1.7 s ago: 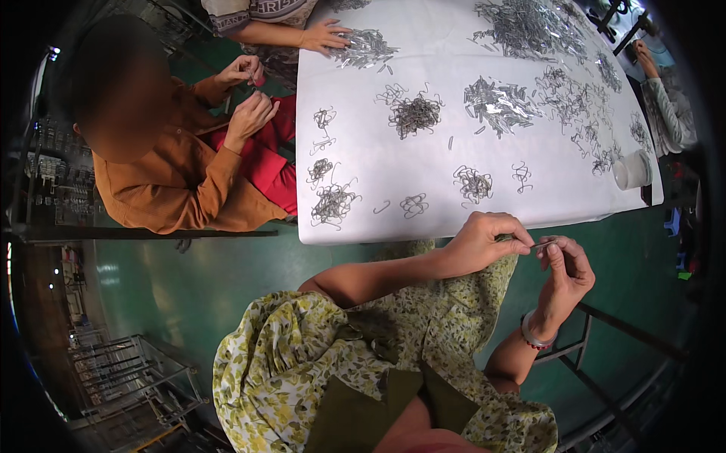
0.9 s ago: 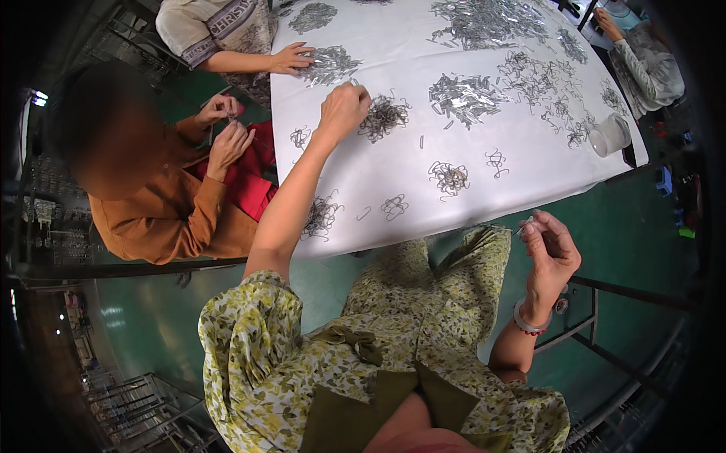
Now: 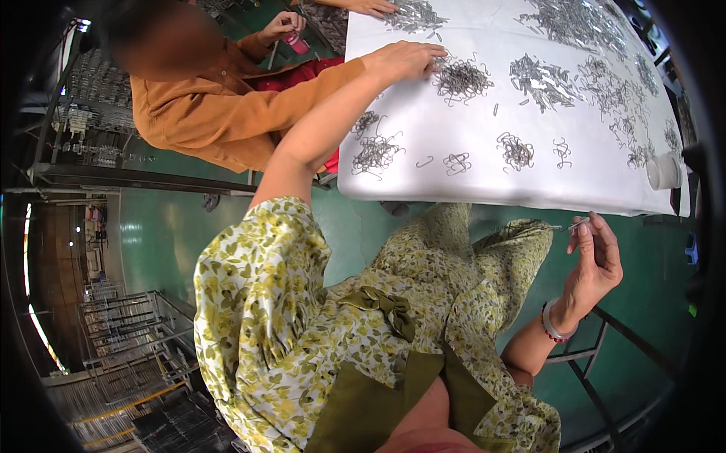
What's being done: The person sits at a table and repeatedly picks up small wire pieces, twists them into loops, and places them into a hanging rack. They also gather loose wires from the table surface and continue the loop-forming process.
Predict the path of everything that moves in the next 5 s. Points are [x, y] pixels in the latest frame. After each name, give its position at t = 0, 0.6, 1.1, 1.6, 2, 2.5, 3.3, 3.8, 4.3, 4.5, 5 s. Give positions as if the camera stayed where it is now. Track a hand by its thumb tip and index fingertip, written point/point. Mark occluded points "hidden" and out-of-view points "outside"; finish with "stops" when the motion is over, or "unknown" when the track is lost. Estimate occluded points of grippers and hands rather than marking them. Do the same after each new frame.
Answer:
left hand: [433, 67]/[432, 62] [372, 125]/[370, 122] [375, 142]/[379, 135] [345, 154]/[354, 139] [361, 128]/[354, 112] [366, 121]/[366, 110] [369, 95]/[365, 91] [374, 68]/[365, 67] [373, 79]/[365, 79] [370, 74]/[365, 73] [366, 44]/[371, 36]
right hand: [583, 227]/[592, 214] [577, 230]/[586, 217] [584, 235]/[595, 221] [589, 240]/[599, 227] [596, 237]/[604, 223] [595, 243]/[604, 229] [589, 242]/[600, 227] [595, 249]/[604, 235] [586, 239]/[595, 226] stops

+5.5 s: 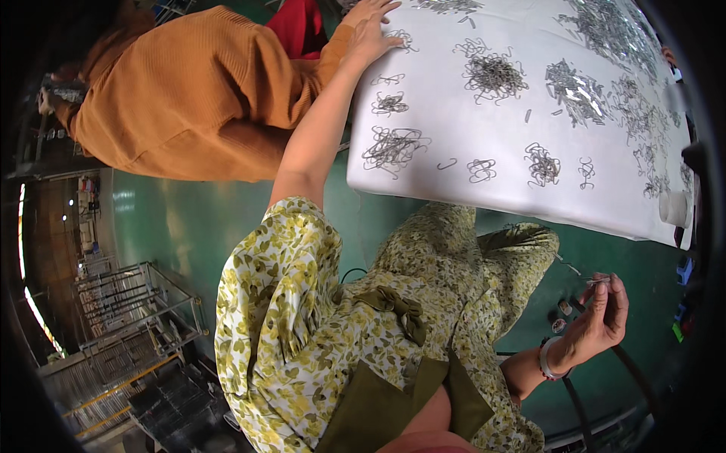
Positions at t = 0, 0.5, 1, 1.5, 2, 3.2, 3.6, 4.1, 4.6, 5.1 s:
chain of wire hooks and metal strips: [574, 271] [568, 269] [566, 276] [567, 265] [568, 260] [575, 257] [596, 257] [670, 329] hidden outside
left hand: [403, 46]/[402, 16] [362, 103]/[381, 92] [387, 71]/[382, 65] [375, 110]/[395, 101] [362, 130]/[380, 118] [554, 141]/[551, 136] [603, 243]/[608, 240] [682, 288]/[685, 290] unknown
right hand: [600, 288]/[611, 276] [592, 281]/[604, 270] [587, 285]/[599, 275] [589, 274]/[601, 262] [575, 262]/[584, 252] [589, 257]/[597, 243] [604, 259]/[611, 247] [654, 366]/[668, 359] unknown

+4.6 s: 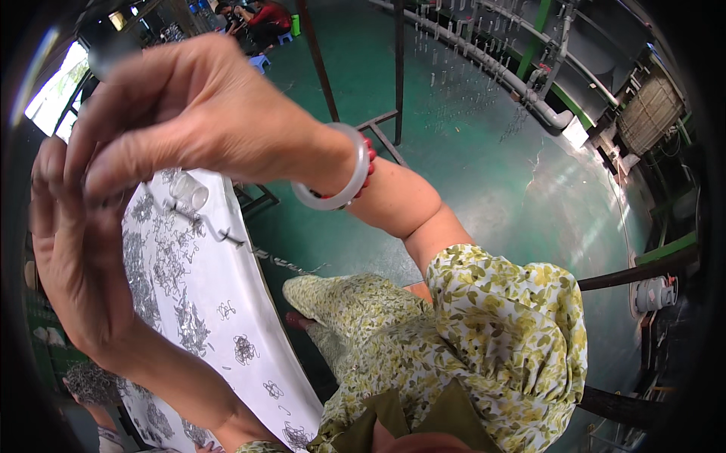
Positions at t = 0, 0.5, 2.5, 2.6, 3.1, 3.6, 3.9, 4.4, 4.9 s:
chain of wire hooks and metal strips: [227, 238] [435, 173] hidden hidden hidden hidden hidden hidden hidden
small flat metal strip: hidden hidden hidden hidden [213, 347] [231, 361] [230, 319] [222, 284] [223, 285]
left hand: [54, 208]/[62, 148] [285, 258]/[285, 250] [251, 385]/[248, 383] [251, 392]/[247, 390] [248, 386]/[247, 385] [246, 375]/[245, 375] [238, 379]/[238, 379] [208, 369]/[207, 389] [201, 379]/[201, 384]
right hand: [94, 181]/[84, 170] outside [303, 93]/[296, 71] [271, 115]/[261, 101] [235, 344]/[232, 352] [236, 352]/[233, 356] [223, 316]/[219, 315] [222, 283]/[219, 280] [223, 282]/[220, 280]

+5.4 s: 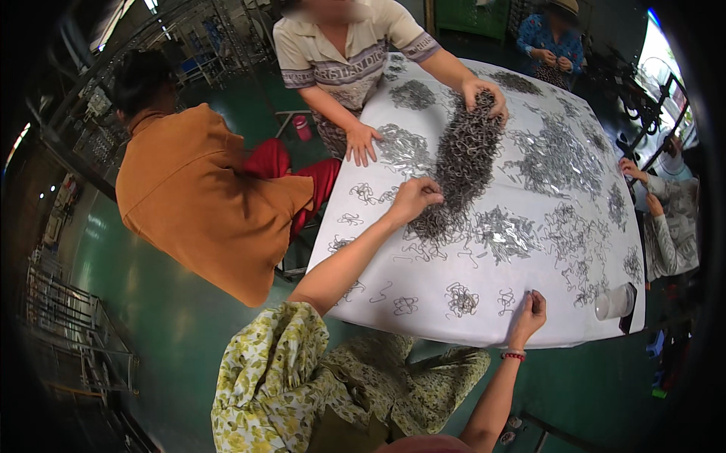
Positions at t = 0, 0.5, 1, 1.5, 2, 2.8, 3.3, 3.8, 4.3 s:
left hand: [441, 199]/[438, 194] [453, 224]/[438, 188] [447, 192]/[446, 190] [427, 201]/[429, 197] [416, 209]/[412, 206] [379, 242]/[378, 237] [348, 233]/[343, 232] [367, 285]/[365, 282] [350, 265]/[350, 261]

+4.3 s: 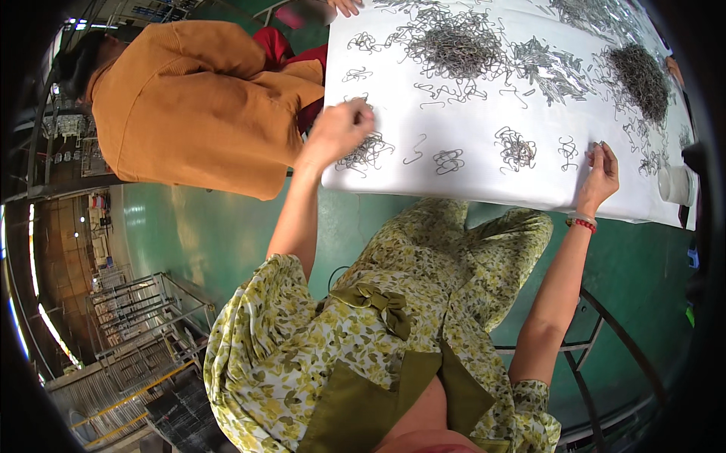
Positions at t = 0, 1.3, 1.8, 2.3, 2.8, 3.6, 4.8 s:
small flat metal strip: [596, 145] [597, 146] [612, 180] [592, 243] [596, 233] [606, 251] [610, 276]
left hand: [368, 124]/[367, 120] [416, 100]/[414, 98] [340, 73]/[343, 70] [340, 66]/[339, 63] [334, 63]/[334, 62] [325, 87]/[327, 86] [342, 62]/[345, 61]
right hand: [597, 148]/[600, 142] [601, 148]/[602, 145] [616, 186]/[619, 176] [594, 251]/[600, 237] [597, 240]/[602, 226] [605, 260]/[613, 245] [608, 282]/[617, 270]

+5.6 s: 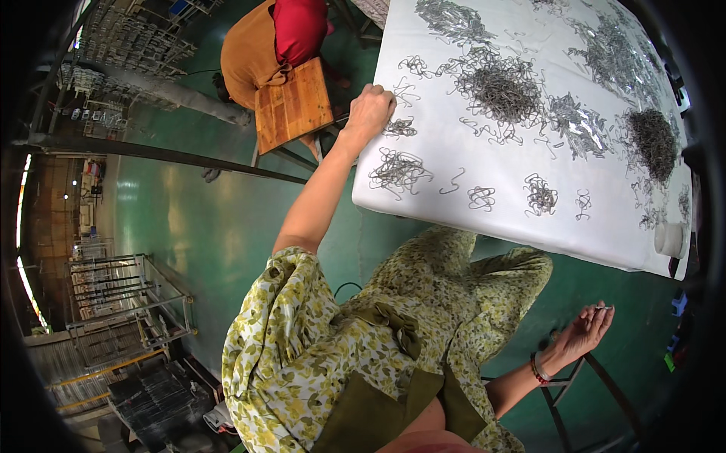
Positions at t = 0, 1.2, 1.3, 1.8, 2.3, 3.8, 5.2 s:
small flat metal strip: [602, 308] [604, 309] [603, 304] [547, 261] [567, 278] hidden [570, 260]
bent wire hook: hidden [397, 88] [400, 87] [549, 239] [569, 275] hidden [568, 258]
small flat metal strip: hidden hidden hidden hidden hidden [582, 155] [578, 258]
left hand: [395, 105]/[390, 102] [396, 82]/[391, 79] [396, 78]/[391, 75] [547, 233]/[548, 230] [562, 280]/[564, 271] [545, 282]/[547, 277] [562, 260]/[564, 256]
right hand: [601, 315]/[609, 306] [602, 316]/[608, 307] [602, 311]/[608, 301] [545, 269]/[556, 257] [558, 280]/[568, 273] [583, 159]/[583, 155] [576, 267]/[582, 259]

